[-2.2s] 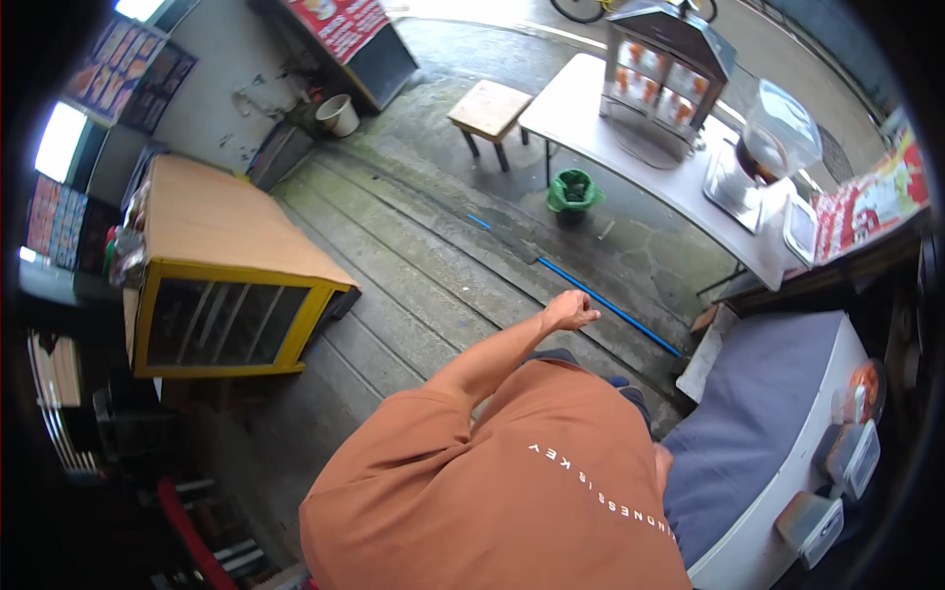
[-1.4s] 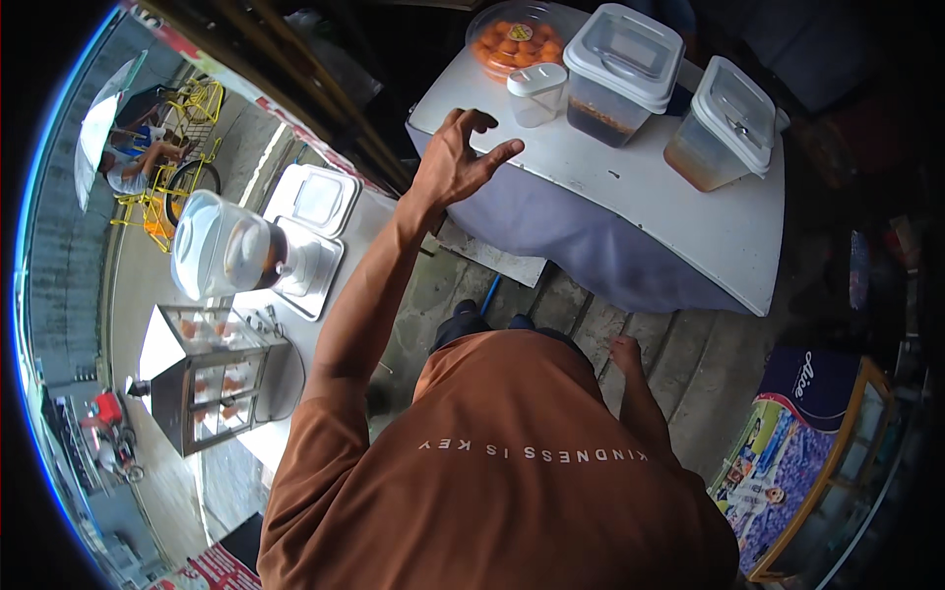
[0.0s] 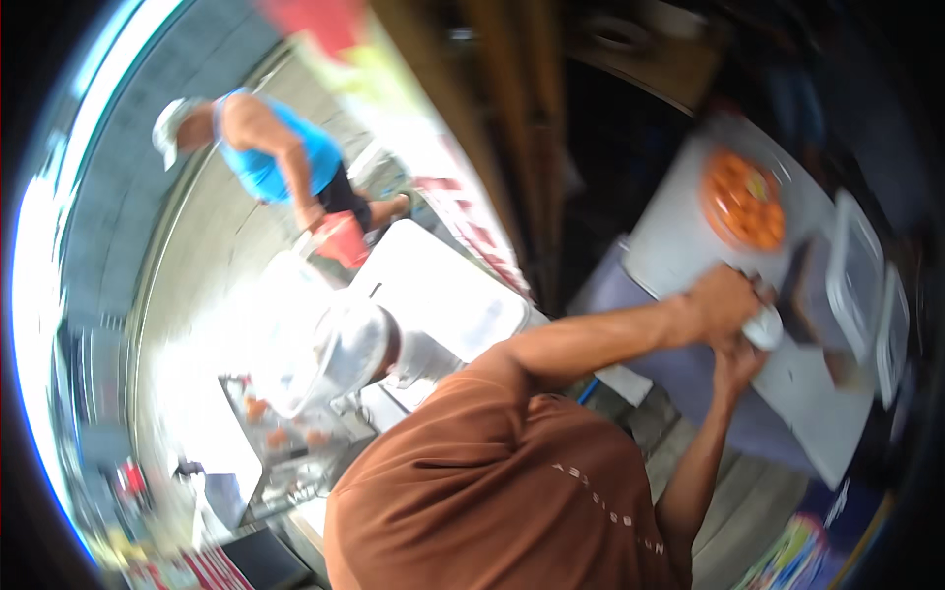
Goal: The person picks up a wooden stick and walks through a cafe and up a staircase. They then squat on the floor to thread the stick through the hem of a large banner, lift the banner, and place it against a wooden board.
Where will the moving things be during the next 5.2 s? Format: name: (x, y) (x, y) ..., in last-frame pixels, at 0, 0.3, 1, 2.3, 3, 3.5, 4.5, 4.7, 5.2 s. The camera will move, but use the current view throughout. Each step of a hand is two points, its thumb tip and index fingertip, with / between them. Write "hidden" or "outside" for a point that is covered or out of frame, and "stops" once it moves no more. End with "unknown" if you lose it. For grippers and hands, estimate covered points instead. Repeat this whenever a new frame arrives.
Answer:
thin wooden stick: hidden hidden hidden (769, 295) (795, 417) (738, 418) outside outside outside
small white plastic lid: (762, 326) (755, 319) (780, 278) (731, 227) (772, 308) (776, 311) hidden hidden hidden
small clear plastic container: (749, 342) (743, 331) (742, 310) (743, 307) (742, 317) (746, 317) hidden hidden hidden
left hand: (730, 335)/(752, 295) (742, 336)/(742, 290) (778, 296)/(757, 259) (737, 254)/(714, 215) (746, 328)/(752, 275) (747, 318)/(754, 275) (750, 377)/(741, 356) (730, 462)/(731, 458) outside
right hand: (732, 331)/(761, 306) (708, 321)/(757, 299) (705, 308)/(761, 302) (776, 295)/(777, 292) (815, 430)/(817, 419) (759, 409)/(756, 405) outside outside outside

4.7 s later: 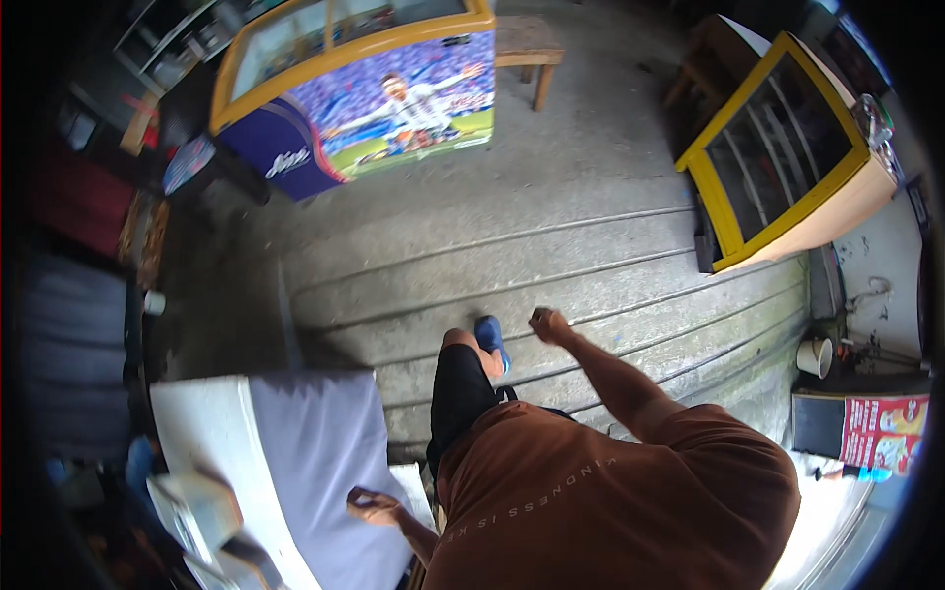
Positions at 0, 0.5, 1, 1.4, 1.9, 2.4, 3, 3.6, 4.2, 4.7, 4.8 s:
thin wooden stick: (537, 317) (664, 262) hidden hidden hidden outside outside outside outside (195, 17) (181, 28)
left hand: (354, 492)/(353, 494) (465, 143)/(454, 145) (502, 136)/(498, 145) (542, 68)/(539, 75) outside outside/(517, 3) outside outside outside (191, 19)/(191, 21) (176, 30)/(177, 31)
right hand: (530, 322)/(535, 322) (656, 262)/(659, 267) (682, 161)/(683, 167) (676, 80)/(675, 86) (673, 64)/(675, 67) outside outside outside outside (195, 15)/(197, 17) (186, 24)/(188, 26)

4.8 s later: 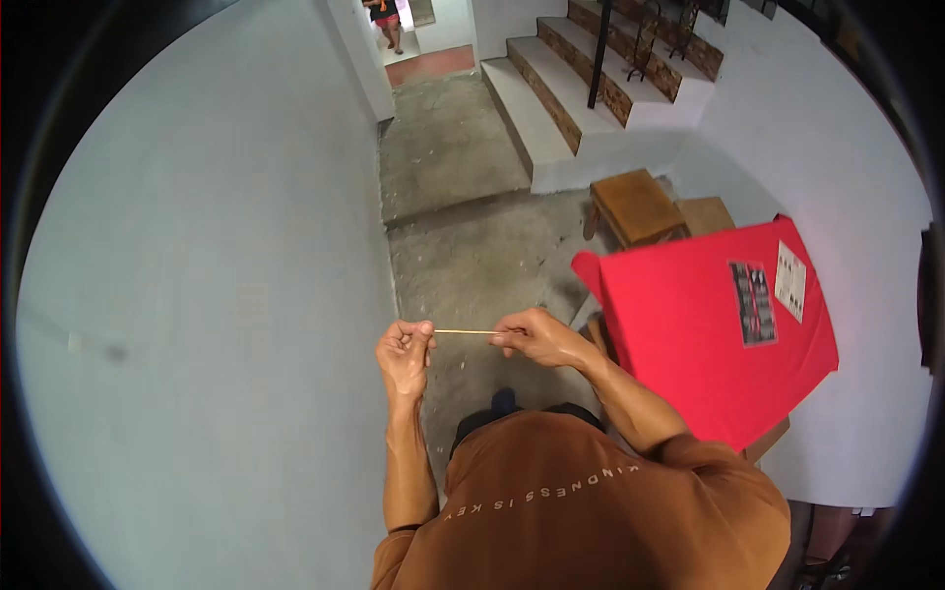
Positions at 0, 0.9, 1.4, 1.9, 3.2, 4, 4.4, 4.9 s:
thin wooden stick: (465, 332) (437, 62) (451, 14) (452, 2) outside (394, 2) (381, 10) (374, 8)
left hand: (430, 323)/(428, 333) (413, 60)/(417, 69) (439, 7)/(441, 9) outside outside (388, 3)/(388, 5) (373, 10)/(375, 12) (370, 6)/(371, 8)
right hand: (495, 340)/(496, 345) (456, 58)/(457, 63) (465, 17)/(465, 21) (456, 4)/(459, 9) outside outside (387, 7)/(387, 9) (379, 8)/(379, 9)

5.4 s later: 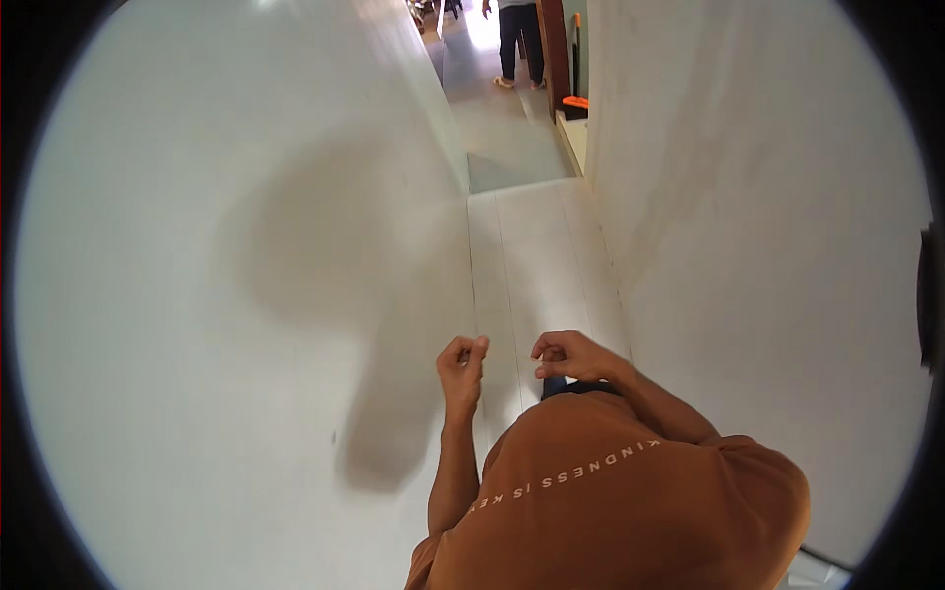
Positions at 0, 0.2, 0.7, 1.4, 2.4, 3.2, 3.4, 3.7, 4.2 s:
thin wooden stick: (517, 358) (483, 270) (502, 128) (482, 61) (446, 37) (456, 19) (451, 17) (446, 3) outside
left hand: (483, 343)/(480, 362) (453, 260)/(451, 276) (485, 119)/(480, 122) (461, 58)/(462, 62) (440, 34)/(442, 37) (437, 12)/(438, 14) (441, 12)/(442, 14) (446, 2)/(447, 4) outside
right hand: (537, 374)/(536, 372) (509, 275)/(510, 278) (518, 136)/(518, 142) (494, 59)/(496, 62) (453, 38)/(453, 40) (458, 19)/(458, 22) (455, 17)/(455, 19) (451, 2)/(452, 4) outside

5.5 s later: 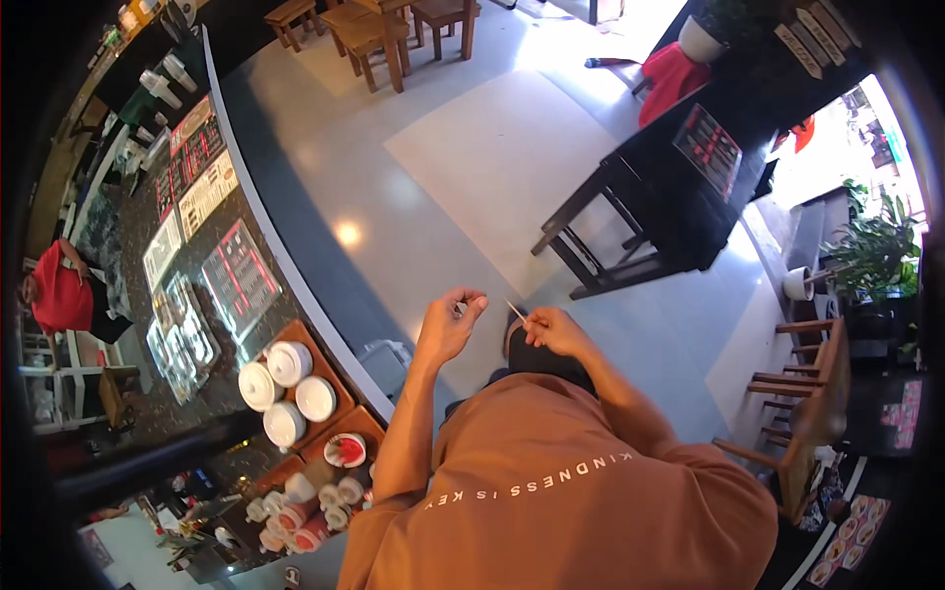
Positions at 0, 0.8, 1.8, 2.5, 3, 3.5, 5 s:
thin wooden stick: (518, 313) (529, 142) (572, 29) (596, 32) outside (559, 27) (555, 28)
large white-backed banner: (613, 37) (613, 37) (613, 37) (613, 37) (613, 37) (613, 37) (578, 41)
left hand: (482, 299)/(479, 299) (380, 207)/(379, 212) (470, 17)/(468, 21) outside outside (535, 25)/(526, 28) (524, 30)/(522, 32)
right hand: (526, 324)/(526, 328) (532, 152)/(534, 156) (572, 30)/(570, 34) (592, 31)/(593, 35) outside/(572, 2) (557, 27)/(553, 29) (546, 24)/(547, 29)

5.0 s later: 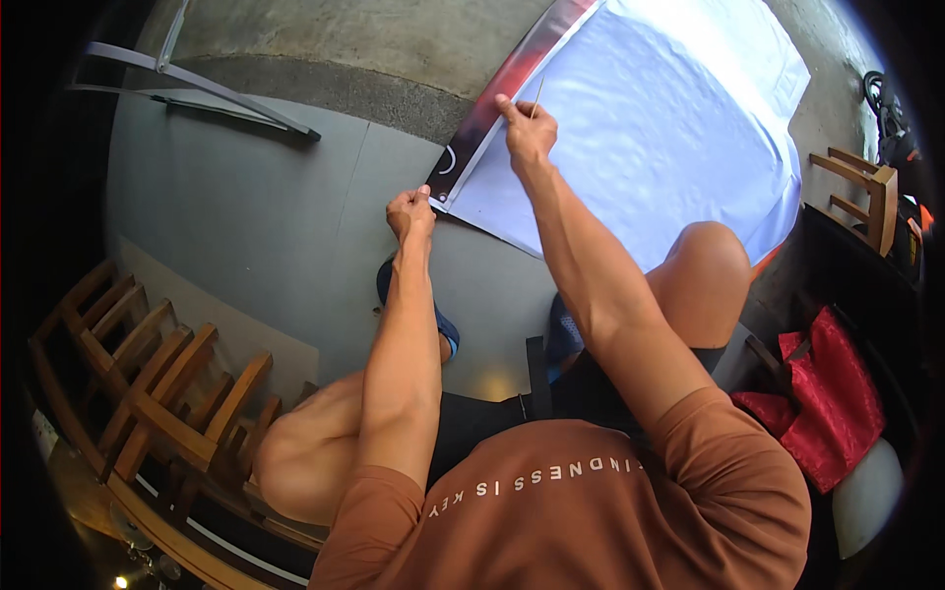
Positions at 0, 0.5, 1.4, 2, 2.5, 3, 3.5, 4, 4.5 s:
thin wooden stick: (537, 97) (525, 75) (480, 112) (480, 99) (470, 89) (492, 64) (494, 68) (482, 68) (525, 31)
large white-backed banner: (642, 133) (627, 137) (634, 135) (638, 131) (629, 131) (628, 131) (625, 140) (622, 140) (630, 138)
left hand: (426, 183)/(426, 193) (429, 179)/(426, 190) (460, 200)/(448, 159) (469, 176)/(451, 140) (463, 189)/(439, 156) (446, 180)/(430, 173) (446, 167)/(419, 179) (429, 192)/(402, 202) (430, 192)/(404, 202)
right hand: (494, 102)/(506, 114) (489, 90)/(503, 101) (487, 115)/(485, 88) (475, 110)/(488, 76) (464, 117)/(494, 53) (478, 94)/(517, 35) (476, 95)/(517, 35) (463, 108)/(508, 42) (498, 63)/(562, 13)

